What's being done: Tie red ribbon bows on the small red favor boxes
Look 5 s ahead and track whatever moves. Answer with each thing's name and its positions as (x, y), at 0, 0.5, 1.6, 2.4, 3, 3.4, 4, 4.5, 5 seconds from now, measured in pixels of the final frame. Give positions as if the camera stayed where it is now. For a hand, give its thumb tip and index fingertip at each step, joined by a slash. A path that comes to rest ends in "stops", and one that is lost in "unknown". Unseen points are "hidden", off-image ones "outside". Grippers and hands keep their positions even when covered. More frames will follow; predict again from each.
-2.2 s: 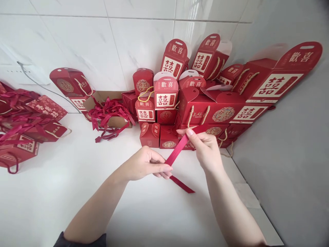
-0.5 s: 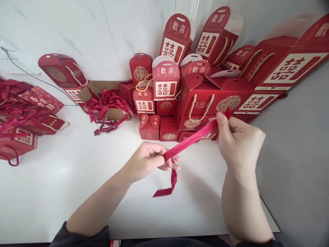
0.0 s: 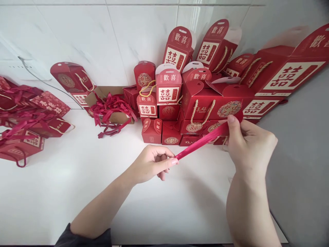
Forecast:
red satin ribbon: (193, 147) (197, 149) (188, 155) (180, 162) (178, 154) (165, 156) (165, 150) (169, 154) (157, 142)
left hand: (177, 161)/(176, 167) (181, 167)/(174, 168) (170, 176)/(169, 182) (170, 181)/(182, 161) (167, 156)/(167, 162) (170, 162)/(174, 163) (160, 147)/(169, 145) (165, 159)/(173, 165) (150, 136)/(158, 140)
right hand: (230, 120)/(241, 142) (241, 115)/(228, 125) unknown

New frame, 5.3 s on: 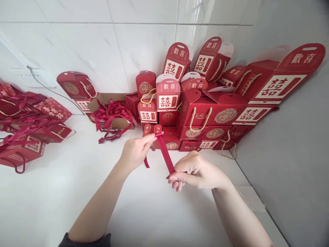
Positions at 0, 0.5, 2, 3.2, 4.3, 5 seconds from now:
red satin ribbon: (163, 146) (152, 136) (154, 156) (166, 169) (255, 208) (220, 197)
small red favor box: (152, 132) (152, 132) (152, 132) (152, 132) (159, 172) (156, 167)
left hand: (154, 140)/(157, 142) (143, 134)/(146, 138) (156, 152)/(164, 162) (174, 154)/(173, 161) (147, 154)/(146, 140) (152, 164)/(158, 158)
right hand: (172, 179)/(175, 188) (180, 151)/(183, 158) (161, 164)/(163, 161) (172, 155)/(162, 156) (264, 153)/(257, 171) (166, 165)/(168, 177)

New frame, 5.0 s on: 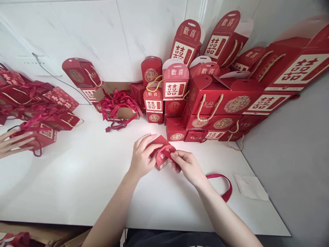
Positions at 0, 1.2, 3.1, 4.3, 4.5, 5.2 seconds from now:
red satin ribbon: (224, 183) (171, 166) (143, 146) (164, 157) stops
small red favor box: (161, 152) (154, 154) (159, 156) (164, 160) stops
left hand: (157, 151)/(162, 145) (144, 138)/(146, 141) (113, 137)/(109, 133) (160, 155)/(157, 157) (159, 156)/(153, 159) (152, 156)/(151, 153)
right hand: (170, 152)/(172, 164) (155, 143)/(151, 144) (179, 159)/(179, 157) (172, 153)/(175, 158) (174, 151)/(180, 159) (179, 152)/(183, 158)

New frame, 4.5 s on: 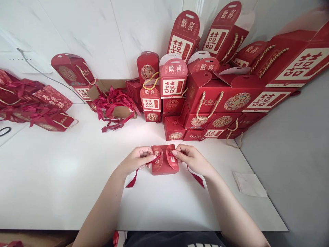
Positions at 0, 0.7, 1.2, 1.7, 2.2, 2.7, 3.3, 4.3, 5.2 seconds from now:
red satin ribbon: (164, 158) (165, 157) (164, 156) (170, 160) (167, 134) (165, 137) (176, 132) (179, 133) (181, 134)
small red favor box: (165, 160) (164, 161) (164, 161) (164, 161) (164, 161) (164, 161) (164, 161) (172, 164) (172, 166)
left hand: (157, 157)/(152, 160) (150, 157)/(149, 154) (130, 155)/(129, 164) (122, 150)/(131, 146) (167, 129)/(163, 131) (167, 125)/(161, 133) (160, 142)/(172, 136) (170, 168)/(181, 152) (174, 164)/(178, 161)
right hand: (173, 152)/(179, 159) (179, 152)/(182, 158) (199, 155)/(197, 158) (221, 129)/(218, 128) (177, 123)/(175, 133) (170, 126)/(168, 135) (187, 120)/(184, 134) (186, 117)/(183, 131) (189, 111)/(182, 125)

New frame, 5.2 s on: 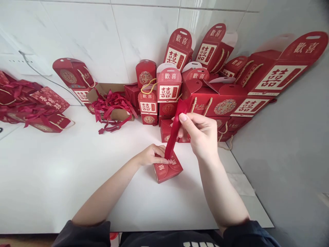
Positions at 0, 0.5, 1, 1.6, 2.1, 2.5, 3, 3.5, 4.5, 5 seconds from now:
red satin ribbon: (174, 133) (168, 150) (167, 151) (172, 152) (172, 153) (173, 153) (173, 153) (166, 159) (174, 157) (169, 159)
left hand: (169, 163)/(172, 161) (169, 164)/(170, 165) (170, 164)/(170, 164) (169, 165)/(172, 163) (169, 164)/(168, 166) (170, 165)/(168, 166) (170, 163)/(172, 164) (172, 163)/(164, 166) (176, 161)/(162, 164) (168, 159)/(167, 161)
right hand: (180, 114)/(175, 125) (176, 156)/(173, 157) (168, 159)/(165, 156) (188, 145)/(186, 142) (184, 150)/(187, 145) (175, 163)/(173, 158) (180, 154)/(181, 155) (147, 176)/(147, 181) (173, 158)/(179, 158) (172, 160)/(172, 161)

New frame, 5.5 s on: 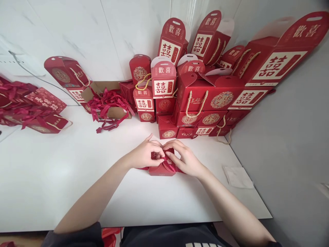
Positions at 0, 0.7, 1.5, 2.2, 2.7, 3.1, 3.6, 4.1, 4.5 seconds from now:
red satin ribbon: (168, 161) (168, 164) (165, 157) (167, 152) (169, 156) (170, 158) (164, 158) (161, 157) (160, 160)
left hand: (163, 161)/(162, 162) (159, 156)/(160, 159) (159, 156)/(159, 161) (159, 157)/(159, 162) (160, 159)/(162, 163) (160, 161)/(164, 163) (156, 159)/(156, 157) (153, 155)/(148, 157) (149, 163)/(142, 167)
right hand: (169, 155)/(164, 154) (166, 156)/(162, 156) (168, 156)/(162, 152) (177, 144)/(175, 147) (175, 147)/(170, 152) (167, 148)/(170, 160) (170, 155)/(174, 160) (171, 155)/(173, 161) (171, 156)/(178, 160)

